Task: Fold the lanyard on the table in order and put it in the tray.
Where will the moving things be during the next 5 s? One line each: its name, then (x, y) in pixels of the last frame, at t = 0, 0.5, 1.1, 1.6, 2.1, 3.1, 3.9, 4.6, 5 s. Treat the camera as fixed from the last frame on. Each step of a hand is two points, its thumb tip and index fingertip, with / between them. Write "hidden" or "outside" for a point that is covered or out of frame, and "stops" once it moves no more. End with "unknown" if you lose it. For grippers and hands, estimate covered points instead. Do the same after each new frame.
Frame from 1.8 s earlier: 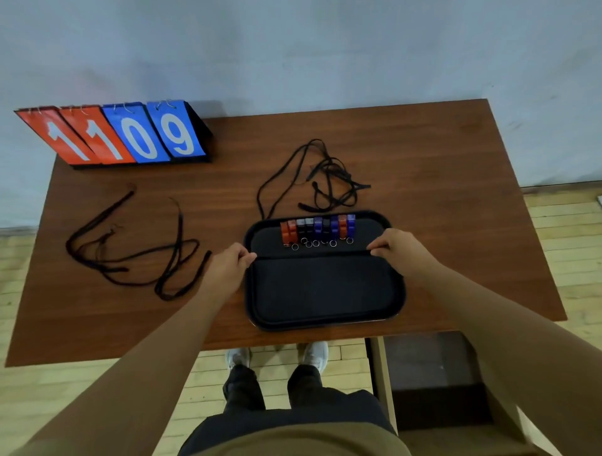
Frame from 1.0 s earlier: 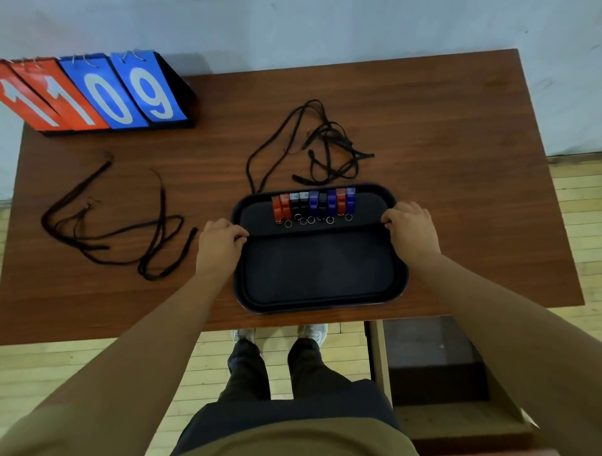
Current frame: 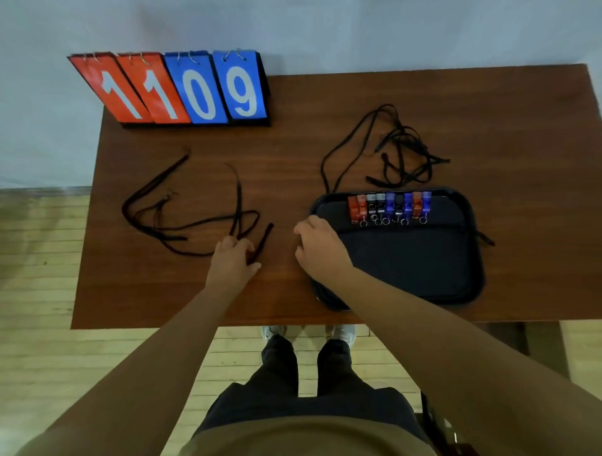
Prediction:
black lanyard: (237, 235) (242, 242) (272, 205) (316, 227) (359, 237) (380, 237) (371, 238) stops
black lanyard: (207, 221) (207, 221) (207, 221) (207, 221) (207, 221) (207, 221) (207, 221) (222, 220) (225, 232)
left hand: (258, 261)/(251, 250) (243, 244)/(247, 248) (241, 200)/(243, 215) (313, 220)/(317, 235) (321, 239)/(323, 250) (323, 236)/(325, 236) (317, 232)/(313, 227) (223, 252)/(215, 239) (213, 245)/(213, 244)
right hand: (303, 245)/(299, 233) (259, 247)/(262, 250) (345, 239)/(352, 240) (320, 244)/(313, 224) (404, 245)/(399, 250) (478, 238)/(477, 240) (468, 237)/(466, 228) (276, 227)/(273, 223) (232, 250)/(233, 243)

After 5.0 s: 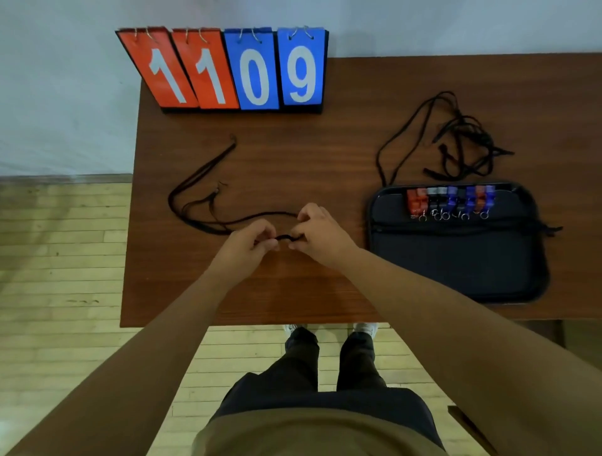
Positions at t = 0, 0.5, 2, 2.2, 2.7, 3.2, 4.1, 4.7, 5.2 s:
black lanyard: (277, 226) (317, 189) (434, 238) (445, 245) (444, 240) (446, 237) stops
black lanyard: (472, 146) (472, 146) (472, 146) (472, 146) (472, 146) (472, 146) (472, 146) (465, 140) (475, 116)
left hand: (275, 240)/(274, 240) (270, 194)/(272, 202) (402, 224)/(416, 233) (398, 230)/(401, 237) (389, 245)/(390, 244) (376, 238)/(375, 236) (373, 195)/(374, 196) (393, 162)/(389, 155) (470, 107)/(480, 98)
right hand: (291, 245)/(289, 238) (386, 194)/(388, 196) (511, 260)/(507, 256) (530, 258)/(517, 256) (551, 245)/(532, 239) (549, 242)/(539, 235) (522, 196)/(514, 193) (463, 165)/(466, 159) (478, 126)/(475, 126)

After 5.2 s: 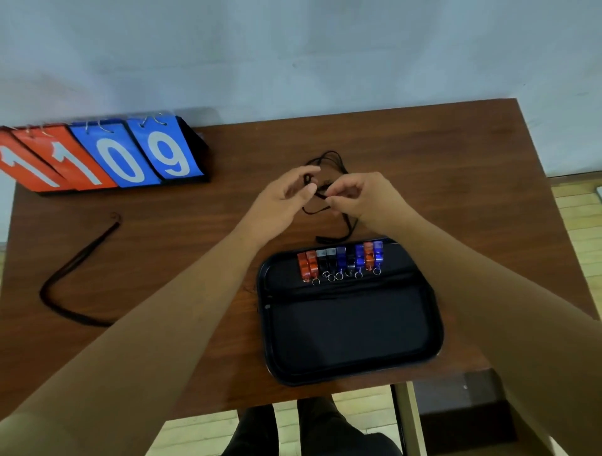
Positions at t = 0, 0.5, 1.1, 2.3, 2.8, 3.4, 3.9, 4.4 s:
black lanyard: (323, 192) (319, 129) (258, 179) (333, 332) (305, 357) (347, 328) (348, 308) (351, 303)
left hand: (314, 185)/(325, 174) (265, 102)/(280, 100) (200, 73)/(237, 92) (321, 354)/(328, 347) (269, 319)/(267, 327) (273, 321)/(278, 329) (272, 320)/(272, 314) (268, 312)/(270, 307)
right hand: (328, 201)/(326, 200) (348, 156)/(344, 159) (261, 144)/(246, 152) (335, 311)/(326, 278) (347, 353)/(337, 360) (416, 327)/(407, 322) (420, 301)/(416, 297) (423, 295)/(418, 291)

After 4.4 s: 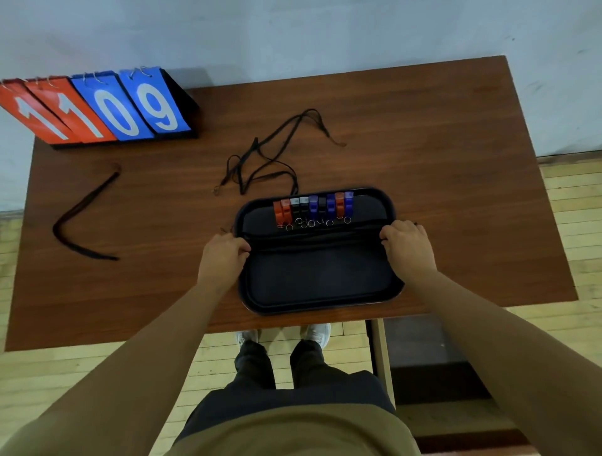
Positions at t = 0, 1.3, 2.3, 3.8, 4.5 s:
black lanyard: (259, 169) (264, 177) (262, 92) (303, 262) (315, 255)
left hand: (244, 252)/(247, 249) (242, 186)/(239, 181) (220, 133)/(221, 144) (243, 244)/(248, 248) (232, 263)/(235, 258)
right hand: (389, 242)/(385, 239) (295, 178)/(305, 179) (321, 56)/(317, 65) (349, 259)/(342, 260) (394, 249)/(393, 247)

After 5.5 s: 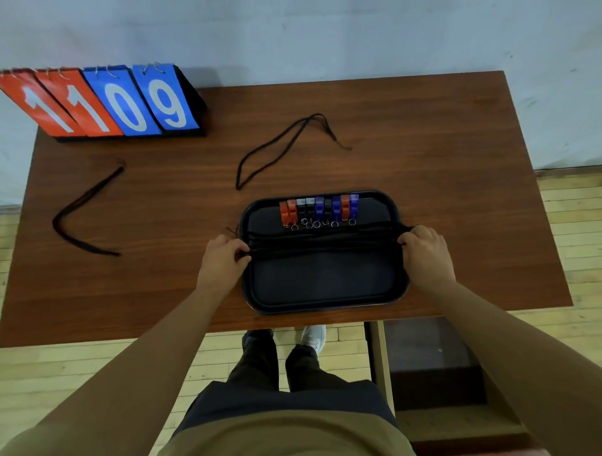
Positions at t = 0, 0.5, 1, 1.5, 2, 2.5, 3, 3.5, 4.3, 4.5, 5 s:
black lanyard: (325, 252) (312, 254) (312, 254) (312, 254) (312, 254) hidden hidden hidden hidden hidden hidden
black lanyard: (57, 218) (57, 218) (54, 217) (73, 226) (94, 240) (137, 211) (204, 231) (305, 275) (323, 261) stops
left hand: (248, 256)/(247, 248) (166, 248)/(170, 246) (67, 252)/(74, 247) (85, 257)/(87, 252) (72, 242)/(78, 247) (56, 203)/(62, 219) (158, 208)/(167, 218) (251, 273)/(251, 285) (242, 269)/(247, 264) (246, 269)/(247, 263) (253, 264)/(250, 257)
right hand: (411, 250)/(405, 244) (341, 225)/(339, 216) (157, 247)/(165, 239) (101, 263)/(114, 245) (109, 238)/(116, 241) (209, 269)/(220, 262) (213, 247)/(203, 255) (356, 278)/(351, 279) (395, 259)/(392, 256) (400, 258)/(402, 258) (398, 254)/(399, 248)

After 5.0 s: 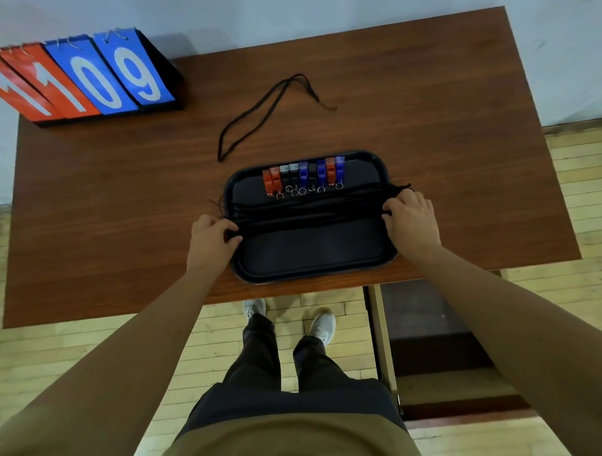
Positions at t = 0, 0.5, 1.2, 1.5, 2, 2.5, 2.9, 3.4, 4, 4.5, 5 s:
black lanyard: (268, 102) (268, 102) (268, 105) (252, 117) (211, 80) (238, 60) (314, 149) (310, 203) (286, 232) (304, 240) (315, 234)
left hand: (239, 236)/(236, 229) (199, 188)/(202, 188) (222, 154)/(218, 153) (201, 130)/(202, 132) (161, 43)/(168, 46) (172, 30)/(235, 66) (212, 177)/(222, 191) (285, 212)/(295, 214) (214, 231)/(224, 239) (231, 239)/(229, 248) (232, 241)/(236, 238)
right hand: (388, 216)/(390, 210) (350, 157)/(352, 156) (255, 140)/(255, 117) (243, 143)/(249, 140) (180, 84)/(173, 72) outside (407, 112)/(401, 124) (320, 206)/(307, 197) (328, 241)/(323, 232) (370, 243)/(363, 235) (399, 227)/(402, 228)

